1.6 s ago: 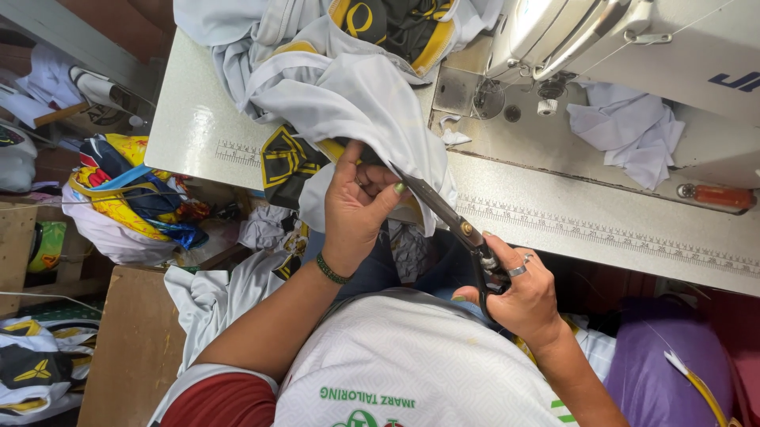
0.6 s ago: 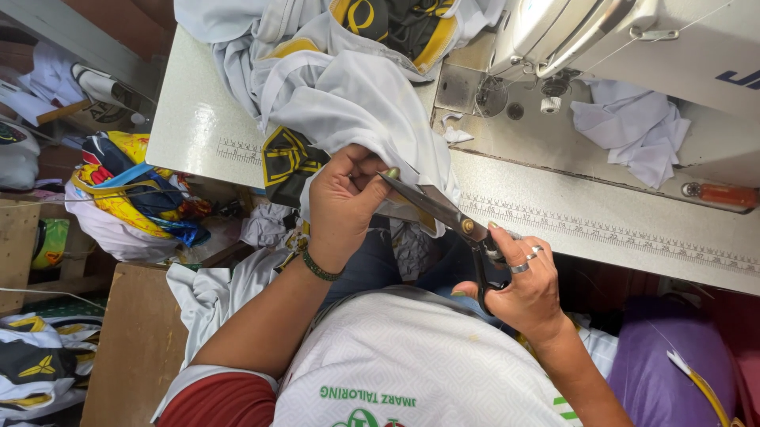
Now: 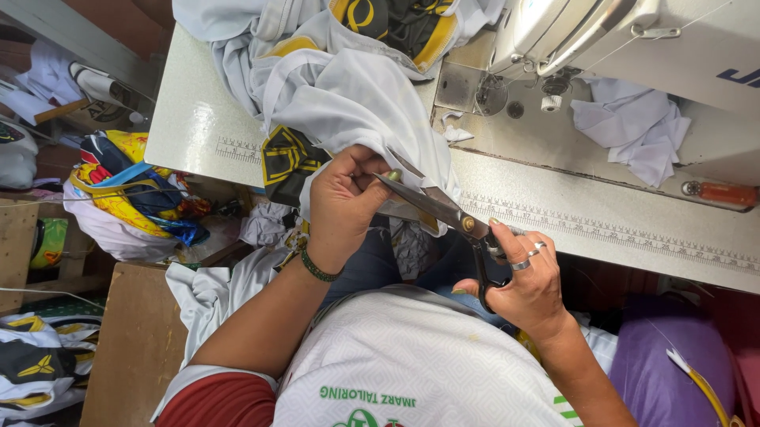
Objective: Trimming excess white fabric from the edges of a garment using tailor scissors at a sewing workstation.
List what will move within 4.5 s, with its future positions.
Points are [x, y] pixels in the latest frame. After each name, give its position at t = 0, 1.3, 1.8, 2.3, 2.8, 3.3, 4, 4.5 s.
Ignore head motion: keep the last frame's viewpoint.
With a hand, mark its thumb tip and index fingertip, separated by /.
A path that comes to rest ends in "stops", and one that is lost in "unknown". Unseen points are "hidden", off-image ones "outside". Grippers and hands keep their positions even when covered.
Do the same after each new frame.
black tailor scissors: [468, 223] [468, 219] [468, 216] [471, 224] [469, 223] [484, 222] [457, 243] [527, 260]
white jersey with black and yellow panels: [347, 101] [351, 98] [353, 99] [355, 99] [353, 103] [358, 102] [357, 108] [367, 98]
left hand: [397, 175]/[388, 154] [406, 190]/[384, 147] [427, 210]/[386, 139] [409, 185]/[390, 141] [420, 197]/[404, 146] [423, 212]/[418, 158] [311, 136]/[303, 134] [403, 168]/[396, 144]
right hand: [453, 283]/[492, 222] [453, 275]/[491, 217] [449, 276]/[490, 215] [452, 280]/[493, 222] [449, 282]/[488, 224] [463, 282]/[501, 231] [463, 314]/[481, 244] [543, 346]/[540, 268]

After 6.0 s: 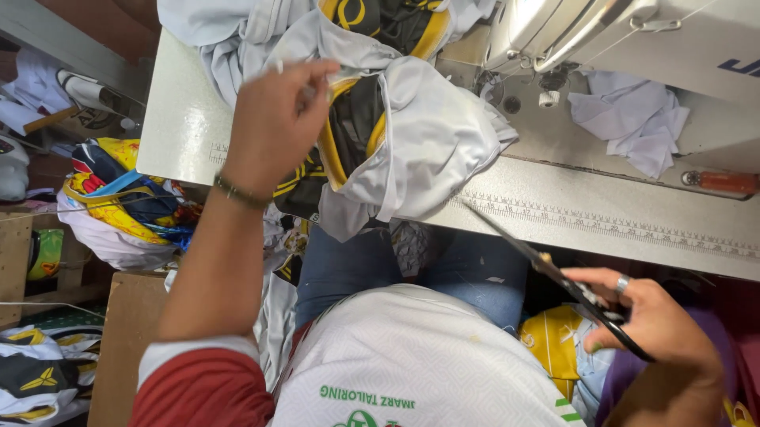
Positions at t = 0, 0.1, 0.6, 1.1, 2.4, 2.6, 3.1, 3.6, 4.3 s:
black tailor scissors: [541, 262] [530, 239] [515, 221] [522, 232] [543, 243] [545, 254] [462, 234] [453, 218] [532, 251]
white jersey with black and yellow panels: [368, 101] [371, 101] [353, 104] [370, 101] [380, 99] [373, 107] [357, 108] [358, 102] [366, 110]
left hand: [335, 102]/[350, 82] [344, 80]/[354, 60] [240, 118]/[246, 101] [347, 16]/[349, 12] outside [341, 88]/[375, 73] [352, 181]/[354, 133] [378, 185]/[383, 108] [413, 178]/[402, 165]
right hand: [574, 345]/[561, 275] [545, 318]/[544, 253] [523, 286]/[531, 243] [528, 297]/[537, 254] [553, 310]/[557, 271] [567, 323]/[561, 276] [513, 322]/[475, 248] [496, 299]/[465, 228] [577, 332]/[529, 268]

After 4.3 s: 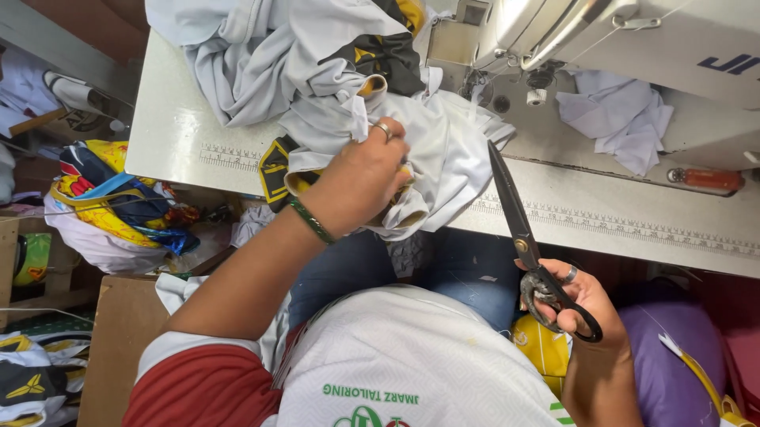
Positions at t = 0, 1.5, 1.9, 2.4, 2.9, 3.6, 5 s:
black tailor scissors: [522, 246] [475, 230] [484, 231] [519, 206] [526, 211] [497, 240] [488, 245]
white jersey with black and yellow panels: [356, 107] [351, 103] [354, 100] [359, 94] [375, 94] [374, 103] [376, 106]
left hand: [404, 175]/[393, 162] [409, 173]/[409, 176] [402, 166]/[404, 168] [368, 103]/[374, 99] outside [405, 168]/[400, 164] [425, 198]/[417, 166]
right hand: [566, 324]/[520, 263] [495, 321]/[483, 232] [497, 310]/[497, 244] [516, 274]/[537, 224] [522, 271]/[543, 225] [498, 314]/[519, 256] [477, 303]/[510, 254]

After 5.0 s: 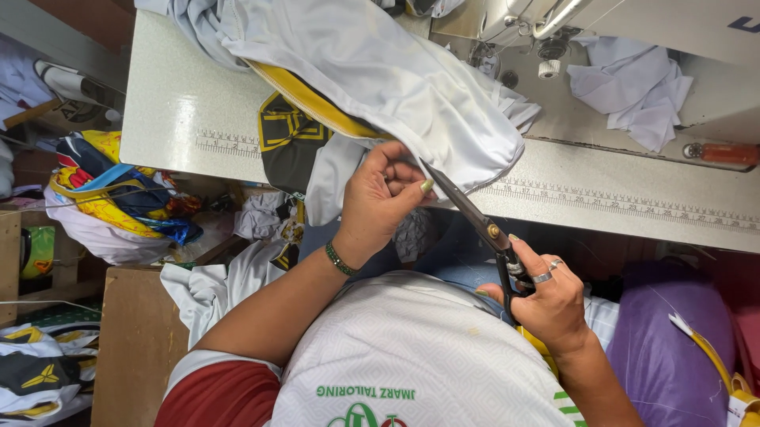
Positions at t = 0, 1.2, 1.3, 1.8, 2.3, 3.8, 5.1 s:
black tailor scissors: [493, 231] [479, 220] [479, 216] [475, 206] [472, 206] [461, 199] [462, 202]
left hand: [428, 186]/[418, 152] [395, 157]/[387, 130] [397, 156]/[389, 131] [405, 168]/[395, 133] [405, 168]/[391, 135] [394, 170]/[357, 117] [392, 173]/[367, 123]
right hand: [482, 291]/[516, 240] [472, 277]/[503, 227] [470, 275]/[503, 223] [466, 265]/[498, 214] [463, 267]/[492, 214] [453, 261]/[483, 204] [452, 262]/[482, 207]

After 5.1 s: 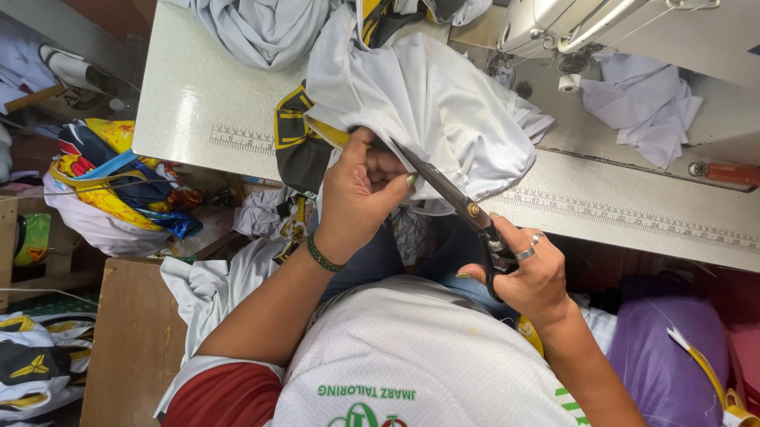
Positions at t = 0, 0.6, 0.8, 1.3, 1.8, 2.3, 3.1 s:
black tailor scissors: [473, 210] [472, 211] [470, 204] [480, 217] [472, 202] [474, 198] [614, 182]
left hand: [407, 178]/[385, 127] [414, 191]/[391, 129] [424, 195]/[405, 136] [386, 147]/[381, 134] [401, 155]/[396, 142] [411, 160]/[407, 147] [353, 118]/[352, 96]
right hand: [459, 268]/[493, 216] [454, 270]/[493, 209] [454, 263]/[492, 204] [472, 268]/[503, 222] [452, 260]/[494, 202] [455, 259]/[495, 203] [584, 238]/[632, 205]

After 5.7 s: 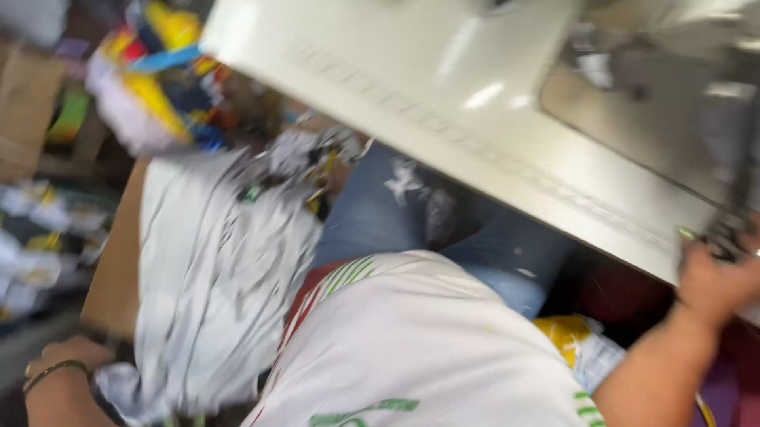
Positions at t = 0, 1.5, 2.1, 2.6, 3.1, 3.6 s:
black tailor scissors: [734, 190] [759, 162] [746, 167] [695, 269] [602, 212] [525, 220]
white jersey with black and yellow panels: [220, 279] [215, 198] stops
white jersey with black and yellow panels: hidden outside [471, 12] outside [462, 14] [471, 24]
left hand: [121, 345]/[85, 348] outside [435, 92]/[445, 67] [483, 158]/[471, 159] [493, 0]/outside [455, 128]/[456, 120]
right hand: [686, 234]/[742, 219] [707, 233]/outside [694, 228]/outside [677, 354]/[702, 292] [631, 327]/[595, 229] [567, 327]/[536, 235]

